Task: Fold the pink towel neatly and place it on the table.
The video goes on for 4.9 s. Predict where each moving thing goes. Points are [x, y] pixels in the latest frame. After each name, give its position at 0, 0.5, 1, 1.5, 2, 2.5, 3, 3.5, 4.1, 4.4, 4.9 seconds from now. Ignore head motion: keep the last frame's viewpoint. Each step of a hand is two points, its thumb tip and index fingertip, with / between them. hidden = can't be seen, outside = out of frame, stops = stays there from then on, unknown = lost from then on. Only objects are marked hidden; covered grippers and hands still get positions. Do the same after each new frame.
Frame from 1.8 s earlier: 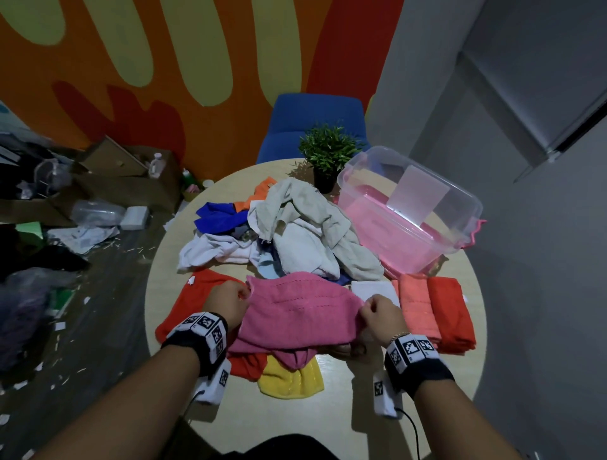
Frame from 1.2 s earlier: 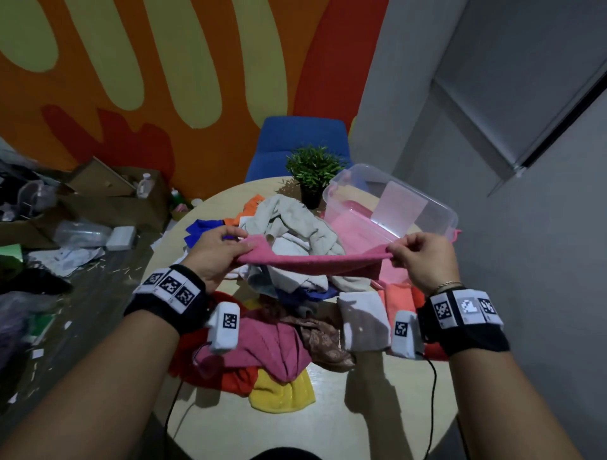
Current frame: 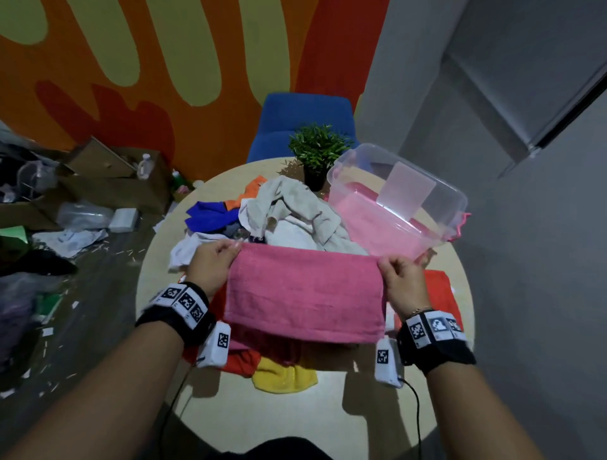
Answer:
pink towel: [305, 292] [317, 314] [288, 315] [279, 312] [297, 285] [306, 289] [308, 294] [327, 297] [398, 293] [423, 289] [421, 292]
left hand: [241, 243]/[245, 250] [256, 304]/[257, 296] [283, 305]/[280, 310] [254, 294]/[250, 306] [293, 283]/[296, 267] [285, 300]/[290, 270] [269, 297]/[283, 296] [315, 274]/[320, 256] [374, 281]/[362, 259] [363, 298]/[360, 281] [366, 308]/[370, 295]
right hand: [379, 259]/[374, 266] [369, 302]/[368, 301] [315, 293]/[314, 305] [302, 313]/[313, 318] [317, 272]/[319, 252] [328, 286]/[331, 277] [331, 305]/[337, 294] [330, 312]/[338, 294] [396, 302]/[396, 277] [423, 297]/[417, 273] [404, 301]/[412, 278]

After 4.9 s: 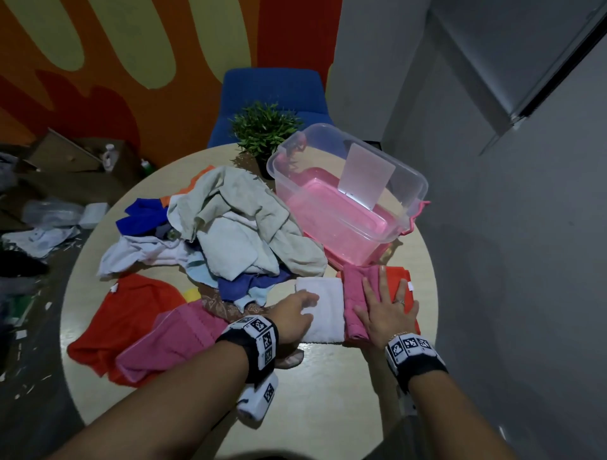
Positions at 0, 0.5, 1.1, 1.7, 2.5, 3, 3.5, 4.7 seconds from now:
pink towel: [359, 299] [332, 304] stops
pink towel: [173, 341] [200, 361] [146, 331] [8, 373] [74, 280] [43, 351] [148, 342] [166, 357]
left hand: [309, 314]/[317, 297] [216, 349]/[223, 326] [201, 283]/[205, 279] [183, 260]/[177, 248] [119, 188]/[121, 190] [113, 217]/[115, 211] [158, 266]/[154, 266] [198, 305]/[195, 309]
right hand: [356, 302]/[367, 276] [315, 299]/[313, 294] [215, 326]/[223, 322] [207, 259]/[211, 235] [293, 208]/[298, 211] [297, 240]/[288, 236] [287, 278]/[281, 279] [280, 310]/[286, 307]

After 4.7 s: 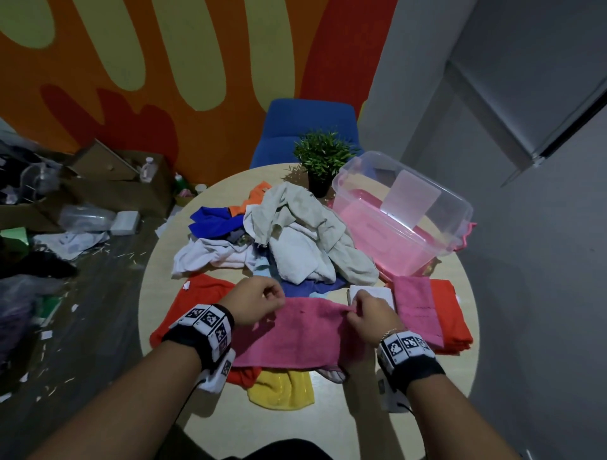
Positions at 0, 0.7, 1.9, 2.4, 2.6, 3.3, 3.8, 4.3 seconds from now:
pink towel: [296, 334] [311, 259] [305, 275] [301, 259] [312, 264] [304, 301] [302, 329] [303, 334]
left hand: [283, 301]/[280, 304] [292, 234]/[301, 213] [304, 235]/[289, 225] [300, 213]/[285, 207] [296, 210]/[287, 201] [287, 237]/[291, 233] [272, 362]/[278, 353] [282, 317]/[281, 313]
right hand: [349, 311]/[354, 309] [338, 249]/[343, 222] [367, 232]/[369, 230] [373, 227]/[370, 223] [378, 222]/[374, 213] [350, 245]/[342, 242] [335, 367]/[326, 362] [318, 329]/[327, 315]

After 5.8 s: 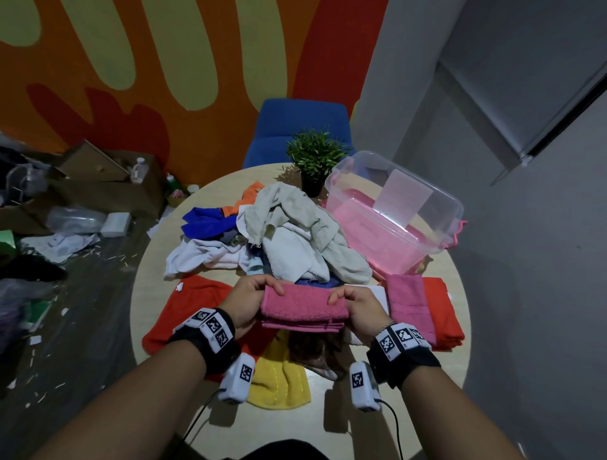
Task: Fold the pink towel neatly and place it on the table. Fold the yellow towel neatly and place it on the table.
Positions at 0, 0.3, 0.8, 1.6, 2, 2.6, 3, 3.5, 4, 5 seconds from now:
pink towel: [304, 307] [320, 307] [417, 299] [450, 290] [435, 294] [415, 296] stops
yellow towel: [278, 377] [278, 377] [278, 377] [278, 377] [278, 377] [282, 376] [296, 338] [324, 297] [313, 268] [321, 253]
left hand: [280, 298]/[281, 297] [283, 288]/[294, 295] [358, 298]/[358, 270] [327, 294]/[338, 293] [286, 312]/[293, 313] [291, 362]/[288, 358] [321, 303]/[317, 268] [335, 263]/[333, 215] [306, 209]/[324, 211] [283, 242]/[306, 228]
right hand: [332, 308]/[330, 306] [348, 310]/[339, 306] [364, 295]/[365, 294] [396, 302]/[405, 279] [399, 296]/[410, 278] [302, 366]/[308, 357] [314, 272]/[323, 295] [325, 208]/[338, 245] [344, 212]/[334, 217] [365, 208]/[365, 197]

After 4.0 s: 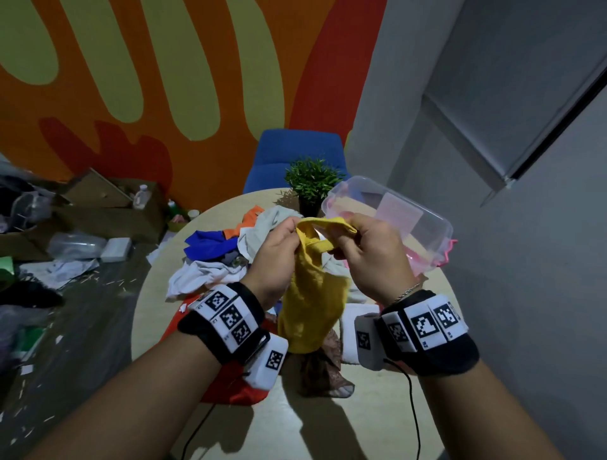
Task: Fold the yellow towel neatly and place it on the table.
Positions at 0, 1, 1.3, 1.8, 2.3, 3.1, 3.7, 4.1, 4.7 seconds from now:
yellow towel: [312, 285] [319, 270] [326, 270] [319, 222] [294, 337] [290, 328] [289, 297] [307, 244] [312, 244]
left hand: [304, 229]/[321, 230] [283, 260]/[304, 247] [271, 231]/[277, 228] [247, 161]/[253, 162] [241, 338]/[237, 346] [241, 337]/[224, 345] [230, 269]/[228, 279] [221, 212]/[223, 196] [225, 210]/[223, 197]
right hand: [339, 231]/[330, 236] [358, 227]/[358, 217] [383, 225]/[386, 227] [408, 205]/[411, 202] [350, 342]/[354, 351] [347, 346]/[358, 343] [364, 288]/[367, 295] [395, 226]/[397, 215] [402, 227]/[404, 214]

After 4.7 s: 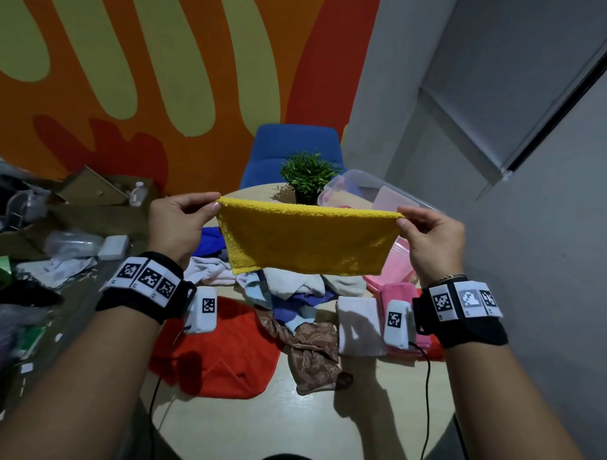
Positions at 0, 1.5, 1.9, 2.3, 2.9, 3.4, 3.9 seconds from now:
yellow towel: [307, 238] [301, 288] [289, 279] [290, 300] [304, 299] [298, 332] [303, 324]
left hand: [219, 204]/[217, 192] [305, 247]/[311, 237] [285, 246]/[295, 231] [270, 263]/[284, 255] [282, 267]/[295, 252] [278, 298]/[277, 289] [281, 326]/[287, 311]
right hand: [396, 219]/[399, 206] [310, 250]/[319, 252] [318, 285]/[331, 280] [329, 284]/[339, 288] [333, 261]/[334, 255] [313, 335]/[317, 327] [329, 329]/[322, 319]

